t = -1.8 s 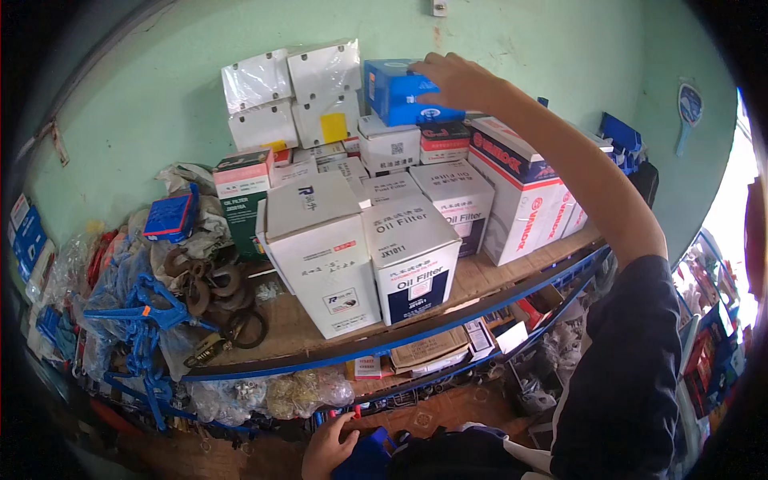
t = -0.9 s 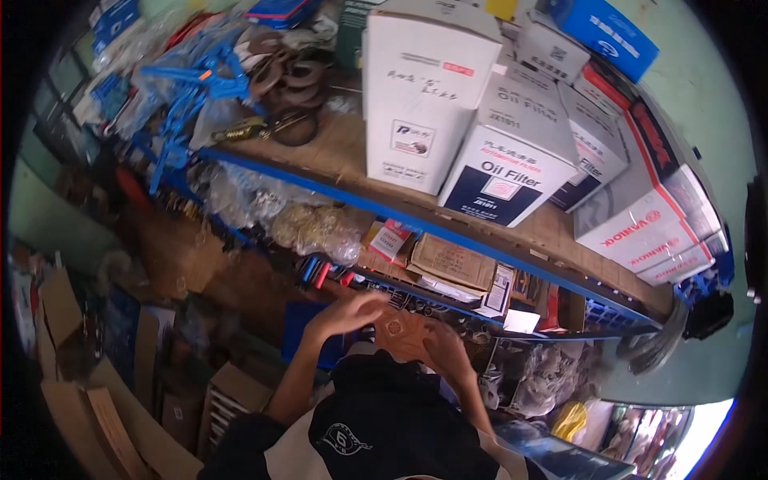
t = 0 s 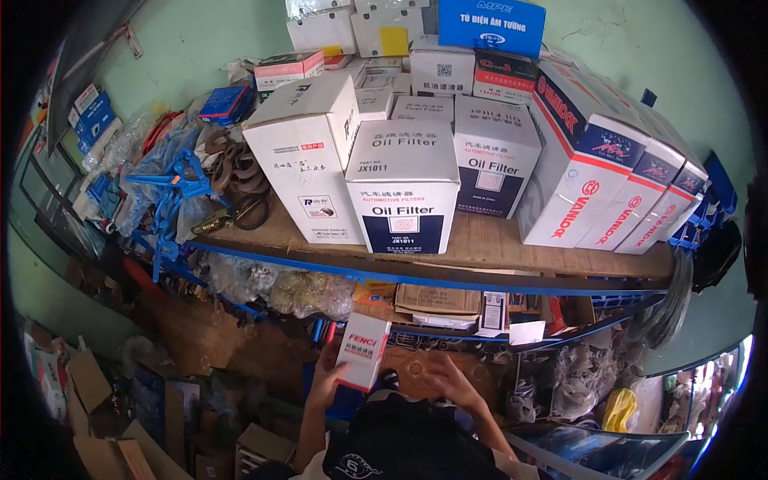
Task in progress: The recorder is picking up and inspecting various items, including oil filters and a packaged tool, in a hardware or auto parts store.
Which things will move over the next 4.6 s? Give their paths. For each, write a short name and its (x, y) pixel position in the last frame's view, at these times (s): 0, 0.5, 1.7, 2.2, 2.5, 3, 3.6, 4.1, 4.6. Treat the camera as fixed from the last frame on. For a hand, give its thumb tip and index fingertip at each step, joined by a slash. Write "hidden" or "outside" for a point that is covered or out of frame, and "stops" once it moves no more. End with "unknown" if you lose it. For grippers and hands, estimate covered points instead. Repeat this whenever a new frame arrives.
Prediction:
red and white filter box: (361, 352) (334, 377) (438, 354) (529, 238) (484, 200) (493, 192) stops
white and navy fuel filter box: (493, 312) (493, 312) (493, 312) (493, 312) (493, 312) (493, 312) (493, 312) (510, 318) (472, 339)
left hand: (349, 366)/(338, 339) (247, 366)/(259, 331) (437, 406)/(396, 322) (468, 342)/(465, 304) (412, 361)/(417, 356) (396, 368)/(404, 362) (342, 377)/(348, 365) (385, 388)/(389, 371) (464, 361)/(427, 323)
right hand: (425, 379)/(431, 352) (378, 368)/(355, 349) (406, 408)/(479, 347) (536, 233)/(581, 196) (463, 192)/(499, 159) (496, 185)/(523, 153) (472, 334)/(502, 318) (490, 329)/(516, 327) (447, 379)/(492, 348)

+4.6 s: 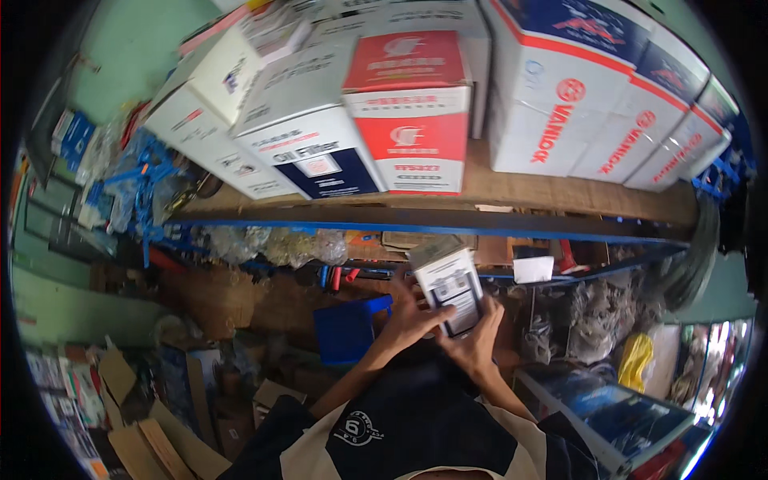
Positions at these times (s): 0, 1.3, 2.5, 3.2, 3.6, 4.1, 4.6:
white and navy fuel filter box: (449, 288) (193, 153) (199, 165) (210, 172) (203, 164) stops
left hand: (451, 309)/(412, 265) (208, 164)/(201, 114) (226, 180)/(164, 150) (238, 180)/(180, 167) (401, 329)/(405, 310) (367, 348)/(365, 337) (357, 319)/(359, 312)
right hand: (437, 328)/(484, 294) (386, 333)/(387, 315) (401, 320)/(404, 312) (448, 347)/(450, 337) (464, 292)/(463, 291) (423, 271)/(411, 272) (565, 350)/(561, 323)

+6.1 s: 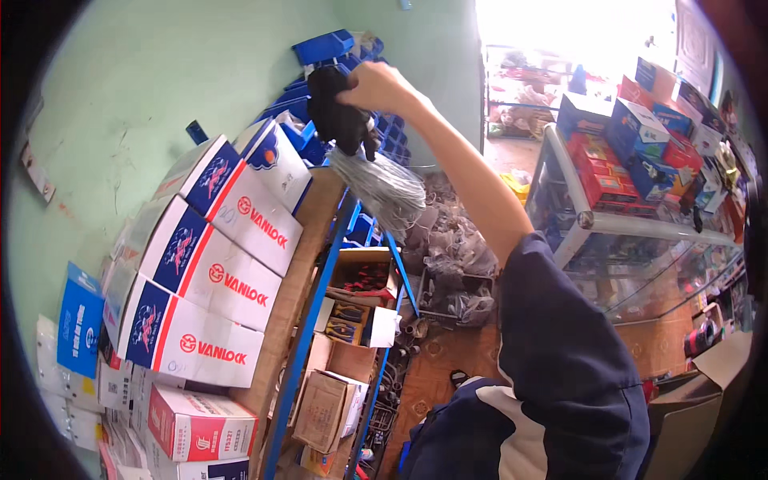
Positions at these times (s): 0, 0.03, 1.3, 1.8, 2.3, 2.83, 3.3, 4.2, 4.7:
black cloth: (340, 110) (340, 109) (375, 423) (389, 446) (440, 395) (467, 411) (458, 423) (442, 386) (461, 405)
blue plastic stool: hidden hidden hidden hidden hidden (446, 432) (434, 448) (435, 441) (435, 441)
left hand: (383, 445)/(374, 441) (382, 445)/(373, 440) (367, 421)/(377, 403) (376, 439)/(366, 429) (418, 426)/(406, 410) (447, 456)/(447, 451) (434, 474)/(427, 476) (449, 453)/(445, 454) (413, 452)/(414, 447)
right hand: (329, 100)/(351, 96) (337, 89)/(352, 87) (380, 422)/(367, 400) (380, 429)/(370, 441) (431, 375)/(431, 385) (471, 393)/(465, 400) (455, 406)/(455, 414) (434, 382)/(434, 381) (457, 390)/(454, 387)

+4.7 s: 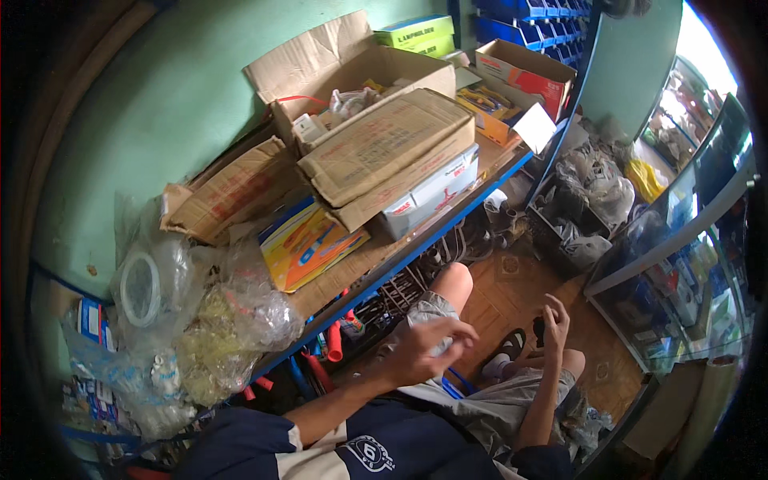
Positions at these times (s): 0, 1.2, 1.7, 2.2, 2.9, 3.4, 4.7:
black cloth: (541, 329) (669, 273) (700, 301) (688, 311) (467, 366) (459, 354) hidden
left hand: (464, 344)/(472, 336) (253, 103)/outside (389, 67)/outside (322, 220)/(381, 40) (480, 103)/(492, 95) (479, 92)/(475, 79) (549, 366)/(560, 324)
right hand: (544, 307)/(541, 301) (690, 189)/(589, 130) (727, 276)/(677, 168) (717, 348)/(717, 220) (464, 349)/(466, 352) (456, 341)/(460, 345) (470, 337)/(475, 343)

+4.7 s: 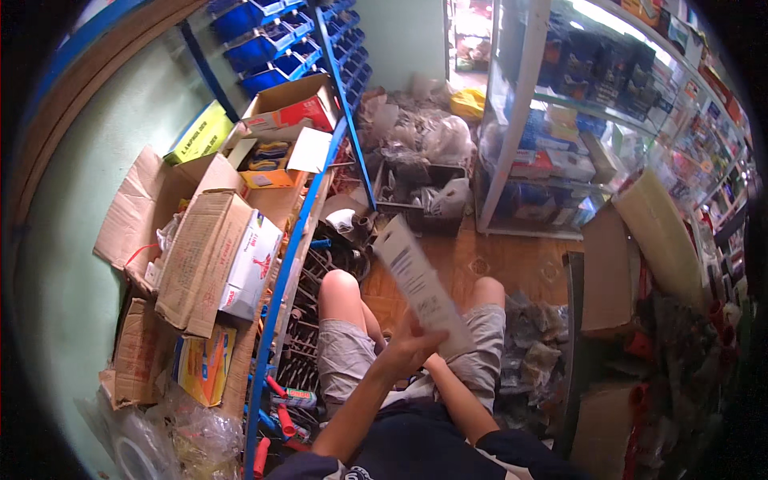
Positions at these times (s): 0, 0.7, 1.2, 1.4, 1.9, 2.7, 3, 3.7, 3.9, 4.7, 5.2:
black cloth: hidden (442, 287) (341, 335) (371, 253) (346, 283) (329, 305) (346, 316) (389, 318) (399, 351) (353, 331) (349, 301)
packaged pliers: (422, 286) (372, 328) (370, 311) (382, 325) (355, 329) (372, 330) (354, 325) (332, 321) (337, 317) (351, 320) (349, 343)
left hand: (442, 329)/(433, 287) (343, 322)/(381, 319) (351, 307)/(387, 310) (355, 307)/(389, 308) (336, 294)/(363, 279) (333, 301)/(362, 288) (324, 318)/(330, 300) (311, 309)/(331, 294) (315, 316)/(335, 302) (328, 319)/(357, 305) (327, 311)/(354, 309)
right hand: (398, 341)/(409, 341) (440, 277)/(442, 270) (345, 335)/(348, 319) (364, 263)/(372, 254) (342, 281)/(349, 275) (328, 309)/(337, 299) (340, 332)/(349, 323) (379, 320)/(387, 318) (380, 325)/(384, 329) (340, 331)/(349, 323) (334, 295)/(345, 294)

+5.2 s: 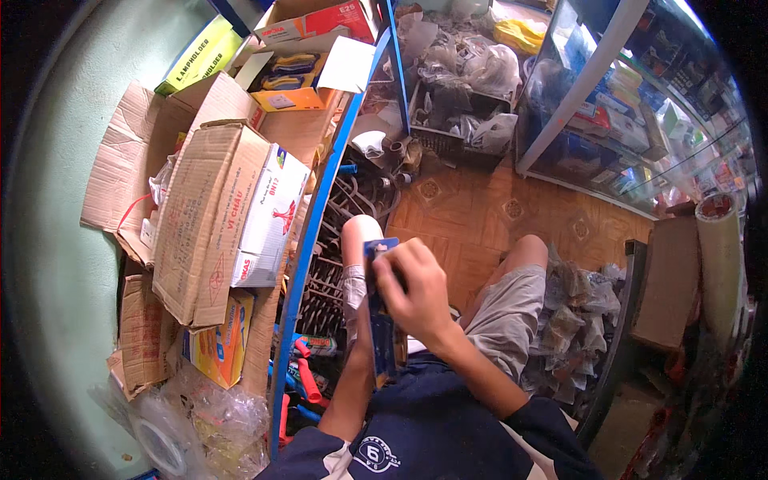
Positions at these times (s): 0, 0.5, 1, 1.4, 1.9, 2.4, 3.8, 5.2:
black cloth: (394, 274) (444, 244) (436, 273) (423, 282) (417, 326) (455, 331) (438, 353) (430, 363)
packaged pliers: (384, 312) (402, 317) (415, 324) (416, 336) (372, 309) (401, 295) (383, 292) (387, 287)
left hand: (359, 273)/(390, 270) (380, 292)/(425, 291) (402, 294)/(437, 279) (361, 283)/(413, 264) (324, 260)/(371, 240) (371, 254)/(389, 240) (330, 258)/(369, 234) (342, 253)/(365, 219)
right hand: (375, 266)/(388, 263) (440, 220)/(447, 230) (446, 242)/(451, 247) (413, 281)/(426, 276) (400, 338)/(413, 318) (436, 347)/(448, 324) (425, 356)/(426, 335) (424, 364)/(413, 302)

